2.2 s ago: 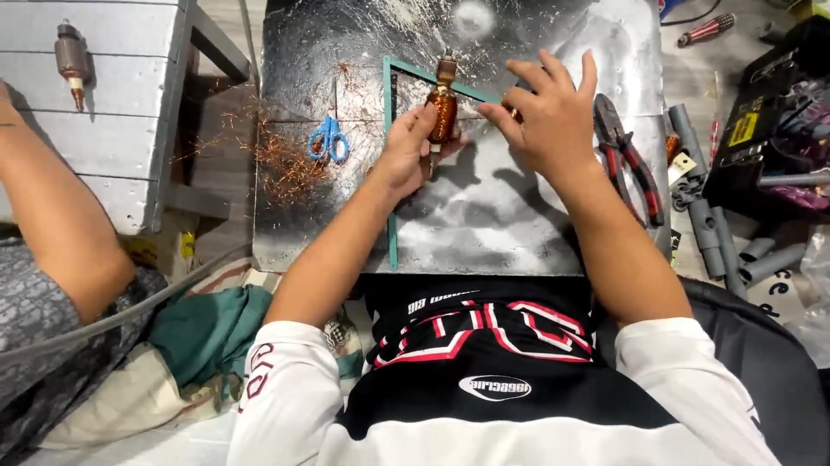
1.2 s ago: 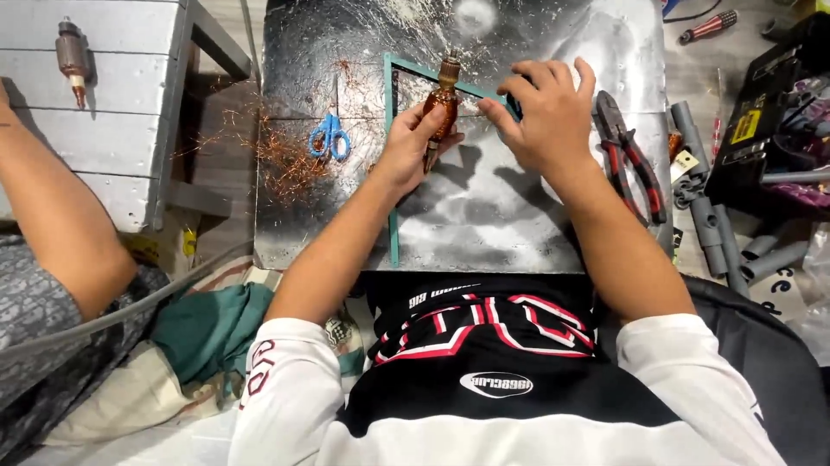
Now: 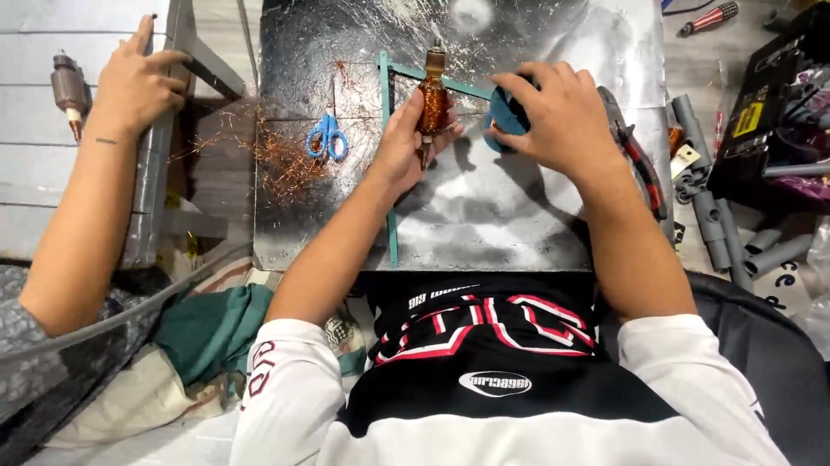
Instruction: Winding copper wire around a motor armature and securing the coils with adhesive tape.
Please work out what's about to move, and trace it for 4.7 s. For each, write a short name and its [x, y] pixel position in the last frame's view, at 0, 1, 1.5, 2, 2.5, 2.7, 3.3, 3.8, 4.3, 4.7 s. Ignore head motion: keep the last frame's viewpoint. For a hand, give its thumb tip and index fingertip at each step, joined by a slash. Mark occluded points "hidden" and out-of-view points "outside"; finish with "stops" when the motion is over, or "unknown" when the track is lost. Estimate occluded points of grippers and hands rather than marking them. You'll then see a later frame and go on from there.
copper-wound motor armature: [433, 106] [430, 101] [423, 103] [415, 103] [405, 97] [416, 100] [431, 113] [437, 117] [431, 115] [432, 110]
blue spool of copper wire: [514, 111] [527, 84] [534, 76] [543, 70] [547, 58] stops
left hand: [417, 92]/[443, 92] [407, 85]/[438, 86] [414, 88]/[439, 84] [398, 93]/[433, 83] [387, 86]/[423, 76] [399, 90]/[432, 78] [407, 90]/[449, 106] [412, 92]/[447, 105] [434, 107]/[437, 99] [420, 102]/[438, 103]
right hand: [496, 131]/[497, 76] [508, 101]/[515, 48] [510, 93]/[546, 30] [518, 102]/[547, 23] [521, 76]/[549, 16] [469, 125]/[473, 66] [466, 109]/[496, 129] [465, 111]/[490, 131] [468, 104]/[496, 121] [472, 101]/[499, 114]

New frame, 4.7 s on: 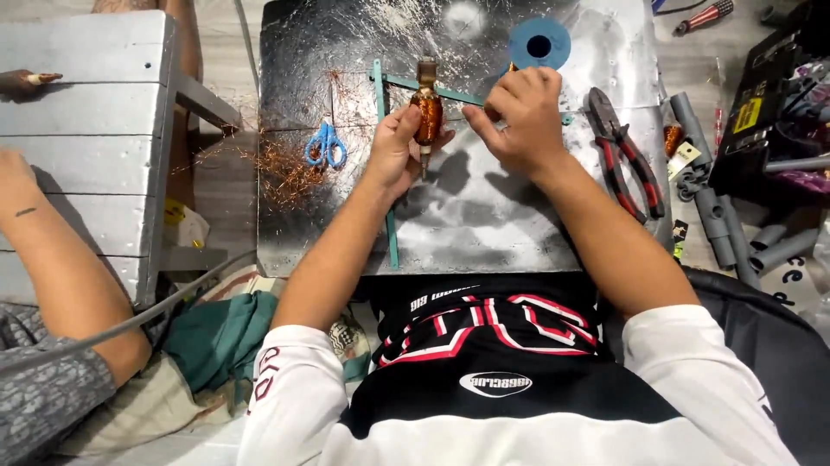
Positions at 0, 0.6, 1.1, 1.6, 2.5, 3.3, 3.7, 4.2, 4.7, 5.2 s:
blue spool of copper wire: [536, 54] [536, 54] [534, 59] [534, 62] [522, 72] [519, 75] stops
left hand: [414, 109]/[432, 109] [427, 108]/[431, 100] [416, 101]/[435, 100] [428, 106]/[434, 102] [390, 90]/[420, 94] [402, 98]/[415, 83] [401, 96]/[408, 101] [411, 100]/[419, 110] [419, 106]/[427, 99] [418, 107]/[417, 111]
right hand: [465, 106]/[492, 117] [463, 106]/[478, 113] [469, 102]/[476, 102] [470, 102]/[477, 104] [471, 102]/[468, 100] [469, 100]/[467, 102] [456, 105]/[457, 95] [441, 129]/[443, 111] stops

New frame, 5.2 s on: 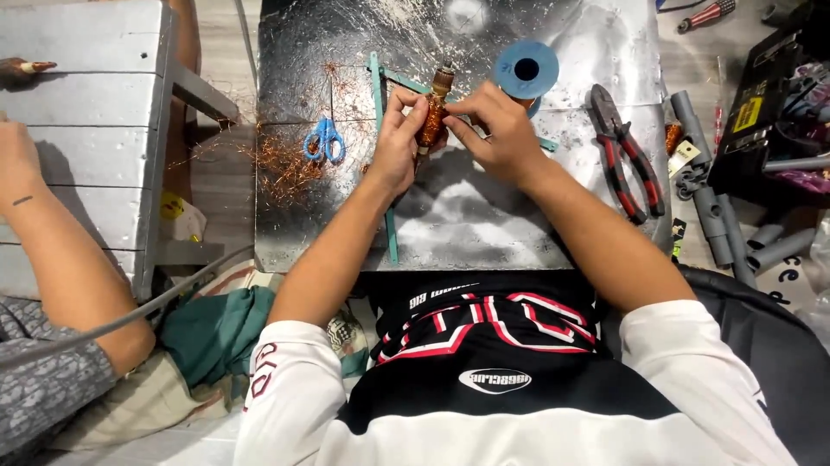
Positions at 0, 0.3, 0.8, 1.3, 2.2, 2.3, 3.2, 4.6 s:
left hand: [422, 102]/[422, 106] [424, 101]/[422, 106] [420, 98]/[421, 80] [423, 102]/[432, 100] [409, 95]/[424, 99] [404, 92]/[427, 96] [413, 97]/[436, 100] [413, 94]/[438, 100]
right hand: [449, 121]/[451, 111] [451, 120]/[453, 116] [452, 122]/[452, 115] [454, 122]/[453, 115] [463, 117]/[468, 106] [464, 114]/[469, 107] [466, 114]/[466, 116] [472, 109]/[476, 115]

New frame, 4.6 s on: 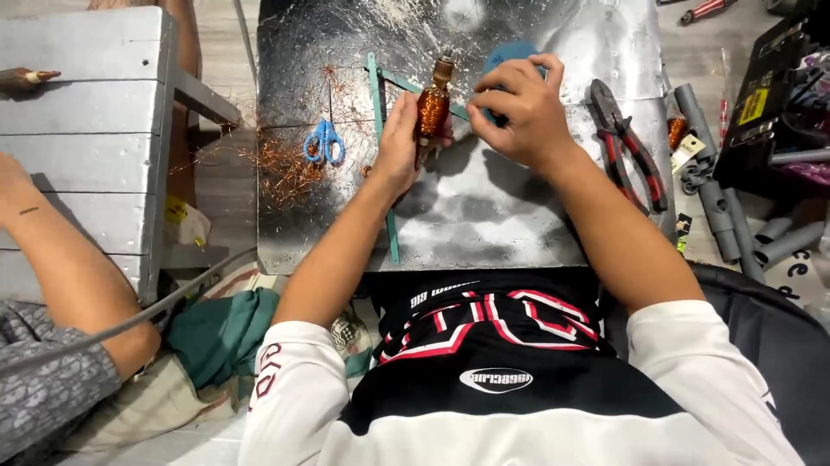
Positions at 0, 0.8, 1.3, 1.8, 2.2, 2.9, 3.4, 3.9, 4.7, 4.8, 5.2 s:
copper-wound motor armature: [433, 111] [436, 109] [423, 107] [420, 105] [421, 102] [423, 104] [424, 107] [427, 109] [418, 103] [416, 100] [413, 95]
blue spool of copper wire: [511, 75] [507, 76] [504, 81] [501, 89] [500, 93] [503, 96] [510, 92] [506, 94] [495, 99] [496, 98] [501, 95]
left hand: [411, 94]/[436, 99] [424, 101]/[435, 90] [432, 111]/[427, 85] [427, 108]/[424, 86] [405, 95]/[416, 74] [418, 102]/[421, 84] [404, 91]/[429, 89] [423, 101]/[427, 91] [395, 85]/[428, 84] [409, 95]/[421, 84] [401, 95]/[411, 78]
right hand: [471, 107]/[474, 113] [467, 108]/[468, 109] [469, 106]/[467, 95] [474, 103]/[468, 88] [476, 101]/[477, 75] [461, 113]/[467, 85] [461, 111]/[458, 108] [457, 116]/[461, 110] [465, 113]/[472, 74] [471, 107]/[477, 73] [481, 99]/[481, 73]

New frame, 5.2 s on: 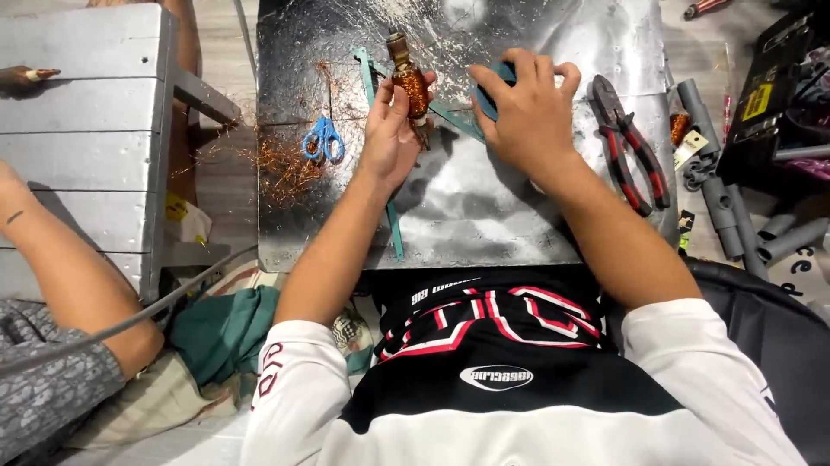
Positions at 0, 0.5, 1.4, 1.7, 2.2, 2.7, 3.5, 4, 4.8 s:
blue spool of copper wire: [498, 89] [501, 88] [507, 85] [512, 82] [505, 89] [511, 80] [515, 82] [515, 82] [506, 89]
left hand: [398, 90]/[407, 73] [398, 88]/[425, 75] [416, 96]/[424, 82] [407, 94]/[426, 87] [400, 90]/[415, 83] [399, 95]/[418, 87] [420, 100]/[430, 89] [408, 91]/[438, 85] [434, 116]/[435, 92]
right hand: [478, 94]/[477, 67] [478, 90]/[481, 69] [453, 107]/[459, 100] [454, 109]/[467, 92] [476, 94]/[492, 61] [458, 107]/[465, 107] [453, 112]/[477, 111] [453, 113]/[474, 109] [452, 113]/[471, 103]

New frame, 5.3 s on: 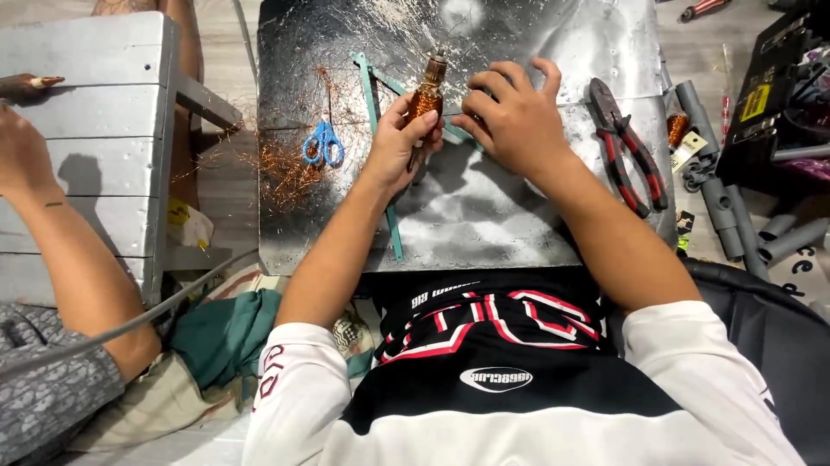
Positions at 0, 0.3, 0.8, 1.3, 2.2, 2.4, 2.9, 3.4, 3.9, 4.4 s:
blue spool of copper wire: [503, 96] [502, 99] [494, 106] [493, 108] [492, 100] [496, 96] [519, 86] [504, 102] [507, 101] [495, 106]
left hand: [435, 115]/[432, 97] [434, 117]/[439, 108] [447, 123]/[435, 110] [444, 125]/[441, 93] [434, 117]/[437, 97] [431, 116]/[436, 91] [420, 102]/[430, 100] [435, 114]/[439, 103] [423, 107]/[436, 104] [438, 115]/[440, 102]
right hand: [452, 117]/[472, 105] [454, 116]/[472, 106] [452, 121]/[473, 105] [459, 126]/[471, 97] [461, 118]/[469, 80] [464, 110]/[478, 79] [466, 110]/[474, 102] [456, 115]/[481, 99] [463, 111]/[475, 99] [463, 111]/[472, 87]

